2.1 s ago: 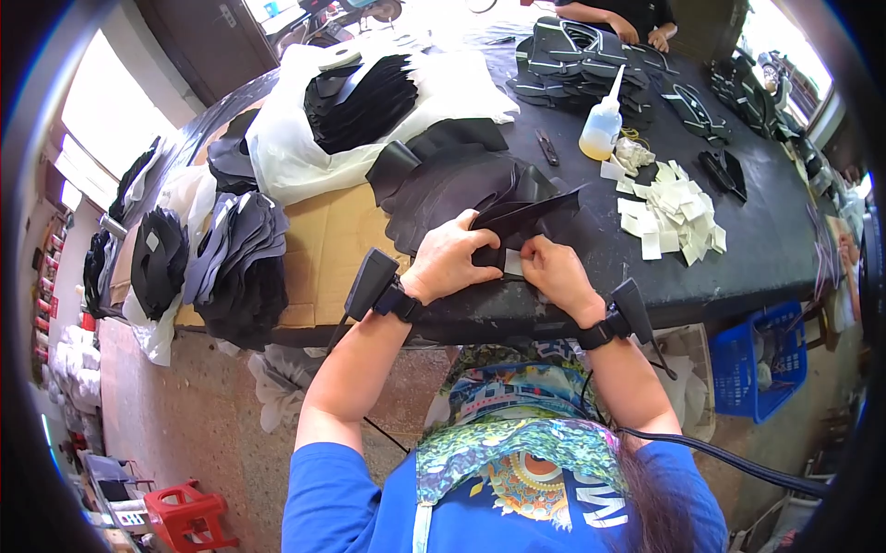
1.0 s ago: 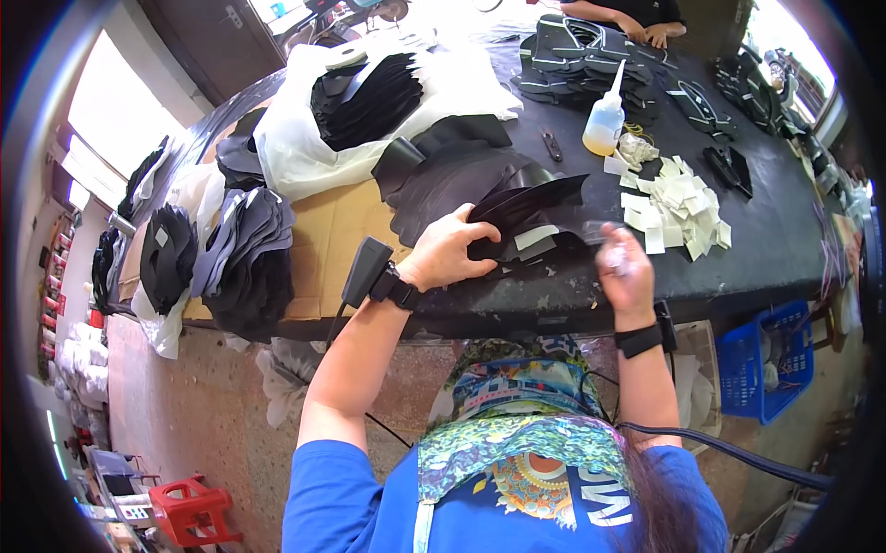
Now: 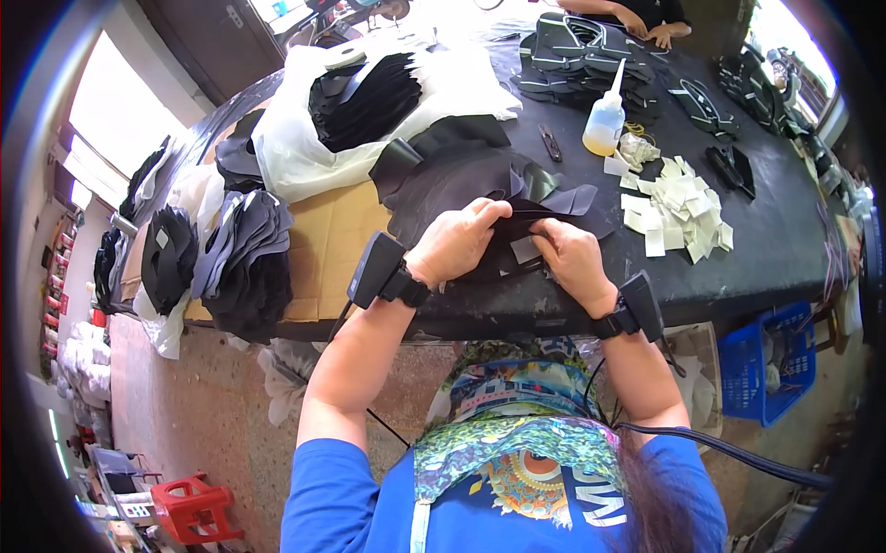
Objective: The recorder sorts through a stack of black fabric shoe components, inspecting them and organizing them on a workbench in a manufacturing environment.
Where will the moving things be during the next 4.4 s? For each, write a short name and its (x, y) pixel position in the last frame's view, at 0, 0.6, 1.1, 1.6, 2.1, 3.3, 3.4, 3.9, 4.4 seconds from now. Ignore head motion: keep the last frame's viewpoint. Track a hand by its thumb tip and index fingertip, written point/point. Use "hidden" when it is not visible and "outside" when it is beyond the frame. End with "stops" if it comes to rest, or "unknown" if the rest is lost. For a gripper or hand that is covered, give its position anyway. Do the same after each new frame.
wad of clear plastic backing film: hidden hidden (555, 278) (618, 261) hidden hidden hidden hidden hidden
left hand: (488, 234)/(502, 216) (492, 253)/(502, 230) (495, 274)/(503, 233) (496, 272)/(504, 234) (496, 266)/(506, 234) (480, 258)/(503, 253) (480, 257)/(504, 251) (486, 279)/(507, 238) (485, 273)/(507, 235)
right hand: (533, 242)/(537, 232) (528, 252)/(531, 244) (526, 256)/(528, 246) (620, 221)/(612, 223) (541, 236)/(546, 235) (510, 268)/(513, 260) (509, 269)/(510, 261) (512, 260)/(512, 251) (527, 246)/(528, 244)

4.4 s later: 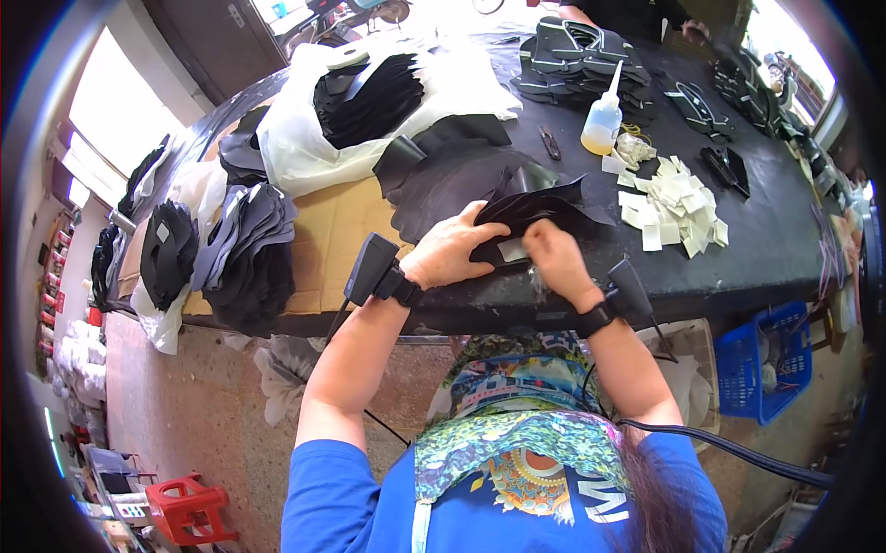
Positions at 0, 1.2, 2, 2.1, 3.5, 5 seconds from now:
wad of clear plastic backing film: hidden hidden (625, 255) (618, 261) hidden (567, 275)
left hand: (486, 267)/(508, 230) (490, 265)/(490, 229) (486, 239)/(486, 221) (485, 235)/(486, 220) (485, 277)/(498, 245) (491, 259)/(495, 230)
right hand: (527, 241)/(528, 240) (544, 243)/(558, 233) (613, 235)/(614, 238) (623, 239)/(623, 244) (500, 265)/(506, 256) (561, 236)/(564, 230)

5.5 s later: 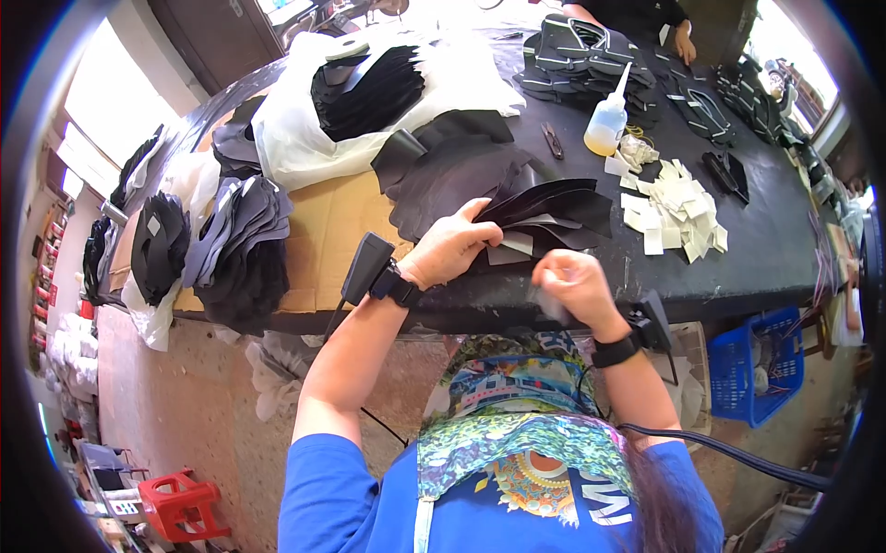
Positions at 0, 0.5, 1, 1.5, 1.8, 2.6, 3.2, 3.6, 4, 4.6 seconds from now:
stack of black fabric shoe uppers with grey patches: (537, 218) (536, 218) (538, 217) (539, 217) (534, 217) (552, 208) (514, 185) (500, 172) (483, 276) (493, 306)
wad of clear plastic backing film: (552, 304) hidden hidden hidden (548, 253) hidden hidden (681, 328) hidden hidden
left hand: (483, 245)/(489, 238) (480, 243)/(494, 243) (482, 245)/(494, 241) (482, 250)/(493, 241) (488, 273)/(497, 243) (488, 249)/(511, 206) (467, 142)/(523, 94) (405, 159)/(456, 107) (405, 344)/(393, 295) (413, 367)/(441, 334)
right hand: (543, 272)/(552, 283) (496, 263)/(504, 252) (502, 255)/(505, 248) (499, 257)/(503, 252) (552, 224)/(544, 226) (517, 251)/(522, 239) (558, 242)/(558, 221) (676, 291)/(668, 287) (695, 372)/(685, 384) (693, 405)/(690, 408)

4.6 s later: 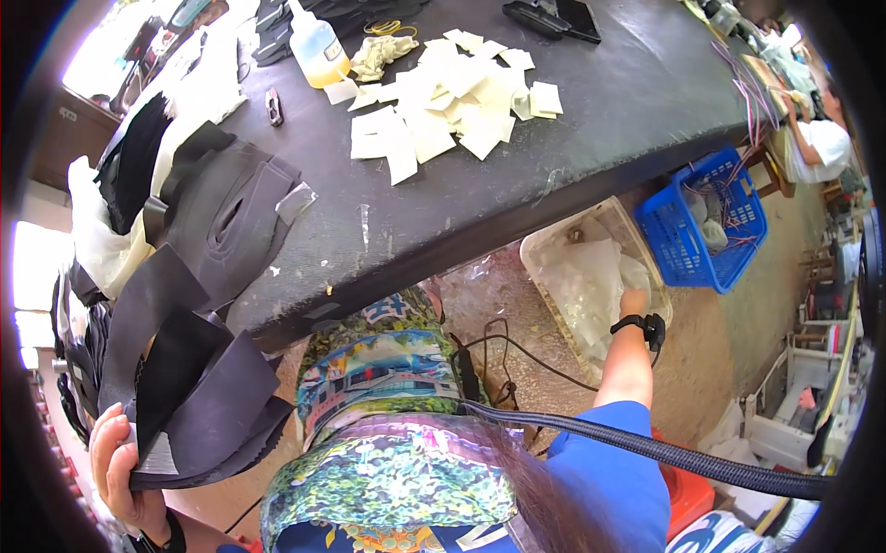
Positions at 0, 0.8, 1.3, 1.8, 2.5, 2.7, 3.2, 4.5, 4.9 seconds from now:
stack of black fabric shoe uppers with grey patches: (187, 380) (243, 384) (237, 389) (219, 431) (166, 474) (192, 487) (134, 433) (137, 446) (142, 450)
left hand: (147, 468)/(125, 454) (204, 503)/(182, 471) (216, 513)/(195, 495) (246, 511)/(238, 502) (193, 503)/(192, 505) (199, 519)/(200, 525) (141, 461)/(139, 466) (145, 503)/(157, 413) (133, 488)/(148, 411)
right hand: (616, 290)/(614, 293) (618, 276)/(622, 276) (604, 275)/(609, 273) (435, 366)/(403, 358) (211, 481)/(163, 451) (181, 464)/(130, 398) (142, 413)/(127, 399) (143, 430)/(98, 399) (126, 426)/(79, 391)

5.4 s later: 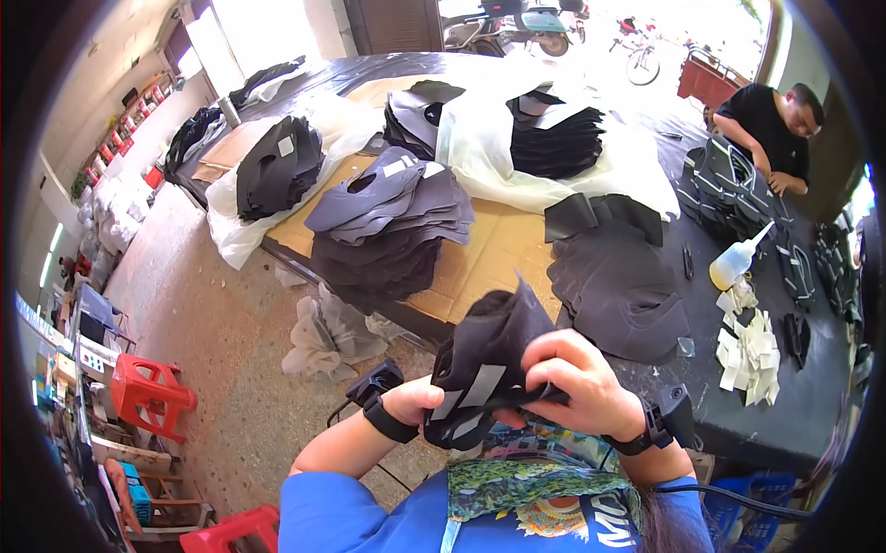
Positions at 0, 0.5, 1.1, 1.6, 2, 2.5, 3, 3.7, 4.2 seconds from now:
stack of black fabric shoe uppers with grey patches: (491, 366) (503, 378) (509, 380) (509, 383) (506, 390) (500, 386) (500, 408) (469, 377) (515, 361)
left hand: (439, 396)/(510, 377) (450, 392)/(536, 384) (452, 422)/(532, 381) (442, 394)/(502, 376) (462, 441)/(530, 381) (433, 403)/(494, 389) (426, 433)/(479, 426) (395, 356)/(461, 353) (471, 348)/(523, 358)
right hand: (530, 406)/(531, 386) (543, 378)/(555, 350) (550, 390)/(563, 365) (563, 420)/(547, 397) (550, 408)/(552, 386) (579, 423)/(576, 411) (560, 414)/(558, 395) (570, 447)/(565, 433) (527, 350)/(523, 318)

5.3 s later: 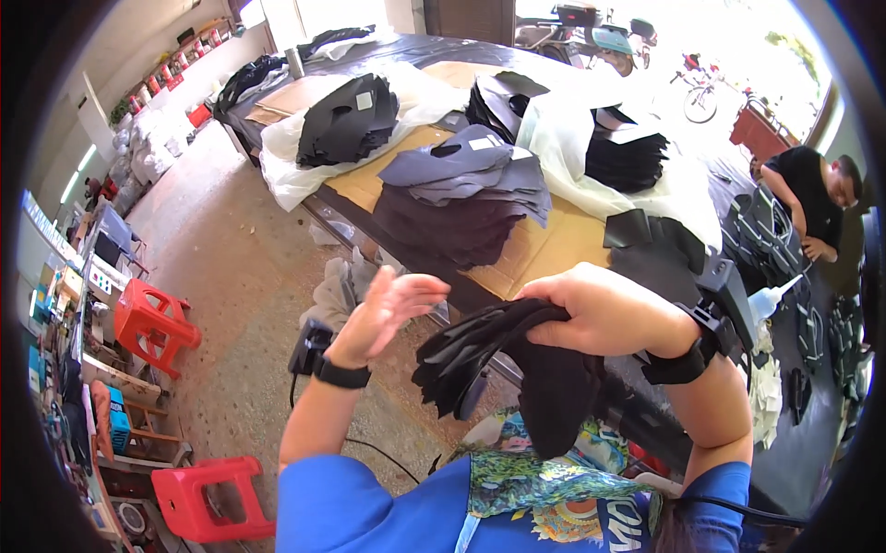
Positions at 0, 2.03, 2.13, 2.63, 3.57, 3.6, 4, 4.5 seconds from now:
stack of black fabric shoe uppers with grey patches: (509, 353) (440, 168) (447, 161) (452, 161) (441, 159) (445, 155) (471, 170) (471, 170)
left hand: (384, 271)/(436, 291) (387, 185)/(392, 184) (387, 181)/(391, 181) (385, 191)/(375, 191) (480, 211)/(469, 183) (481, 211)/(471, 183) (476, 214)/(477, 178) (483, 211)/(466, 166)
right hand: (536, 338)/(519, 314) (486, 158)/(482, 151) (489, 154)/(485, 148) (515, 162)/(530, 124) (476, 134)/(481, 136) (484, 132)/(490, 134) (521, 157)/(529, 143) (718, 355)/(717, 354)

